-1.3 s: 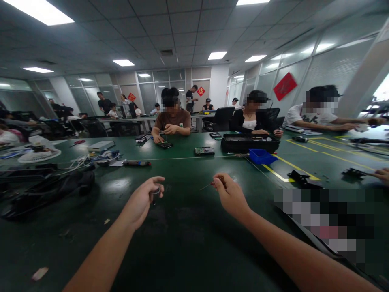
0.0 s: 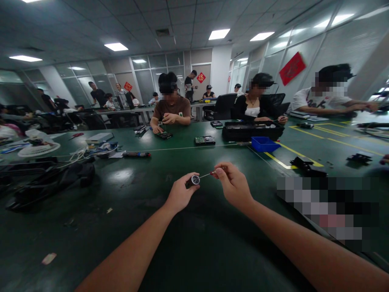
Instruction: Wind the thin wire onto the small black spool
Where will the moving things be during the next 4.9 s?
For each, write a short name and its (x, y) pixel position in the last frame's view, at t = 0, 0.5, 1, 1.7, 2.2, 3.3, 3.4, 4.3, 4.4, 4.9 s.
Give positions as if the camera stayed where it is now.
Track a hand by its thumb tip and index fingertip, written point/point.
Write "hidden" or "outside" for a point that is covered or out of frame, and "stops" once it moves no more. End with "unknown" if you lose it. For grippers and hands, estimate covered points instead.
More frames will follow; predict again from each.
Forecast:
left hand: (198, 186)/(199, 175) (198, 186)/(199, 175) (197, 186)/(198, 175) (196, 187)/(197, 177) (195, 186)/(197, 176) (195, 187)/(196, 176) (195, 187)/(196, 176) (196, 187)/(197, 184) stops

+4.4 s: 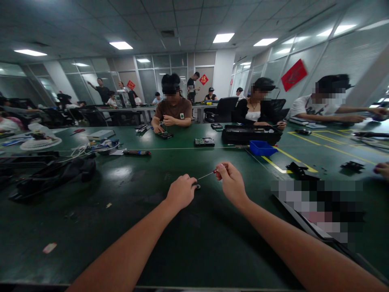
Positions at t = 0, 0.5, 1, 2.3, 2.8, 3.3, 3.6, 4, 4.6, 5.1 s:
small black spool with silver rim: (194, 184) (188, 180) (181, 176) hidden hidden (90, 179) (166, 178) (194, 185) (189, 183) (189, 184)
left hand: (196, 186)/(197, 184) (198, 187)/(195, 185) (187, 178)/(185, 178) unknown
right hand: (219, 164)/(216, 170) (220, 164)/(216, 169) (219, 164)/(216, 169) (214, 167)/(212, 174) (213, 168)/(211, 174) (211, 169)/(210, 175) (211, 170)/(208, 169) (220, 164)/(217, 169) (213, 169)/(211, 171) (211, 170)/(211, 176)

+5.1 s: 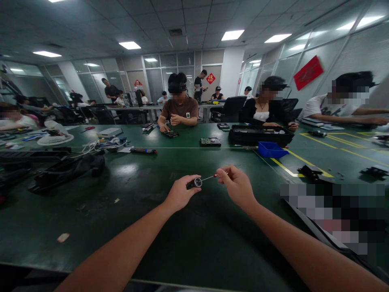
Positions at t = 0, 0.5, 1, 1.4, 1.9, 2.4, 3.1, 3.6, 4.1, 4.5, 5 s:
right hand: (218, 170)/(218, 176) (218, 173)/(214, 177) (219, 172)/(215, 176) (220, 168)/(216, 172) (226, 166)/(221, 170) (216, 172)/(216, 178) (219, 171)/(213, 171) (221, 165)/(218, 170) (221, 169)/(218, 172) (219, 170)/(217, 172) (218, 171)/(216, 173)

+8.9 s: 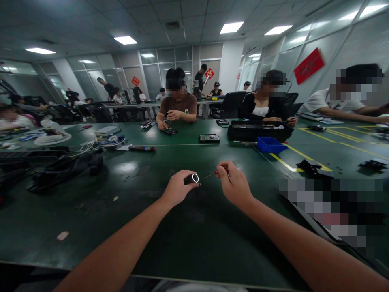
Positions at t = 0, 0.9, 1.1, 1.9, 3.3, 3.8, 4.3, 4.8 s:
small black spool with silver rim: (192, 178) (201, 186) (200, 183) (146, 168) hidden hidden (44, 184) (164, 160)
left hand: (197, 184)/(196, 173) (204, 187)/(205, 185) (204, 186)/(203, 186) (153, 160)/(155, 161) unknown
right hand: (219, 167)/(217, 170) (221, 164)/(219, 167) (220, 165)/(218, 168) (219, 165)/(217, 169) (214, 169)/(212, 171) (214, 170)/(211, 172) stops

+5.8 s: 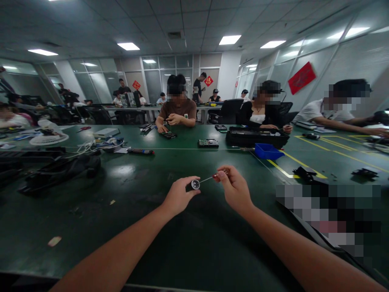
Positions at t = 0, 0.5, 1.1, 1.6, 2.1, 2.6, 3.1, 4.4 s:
right hand: (219, 172)/(217, 171) (220, 170)/(217, 172) (213, 176)/(211, 179) (215, 176)/(208, 175) (218, 169)/(215, 173) (219, 168)/(217, 172) (218, 171)/(215, 174) (220, 171)/(218, 170)

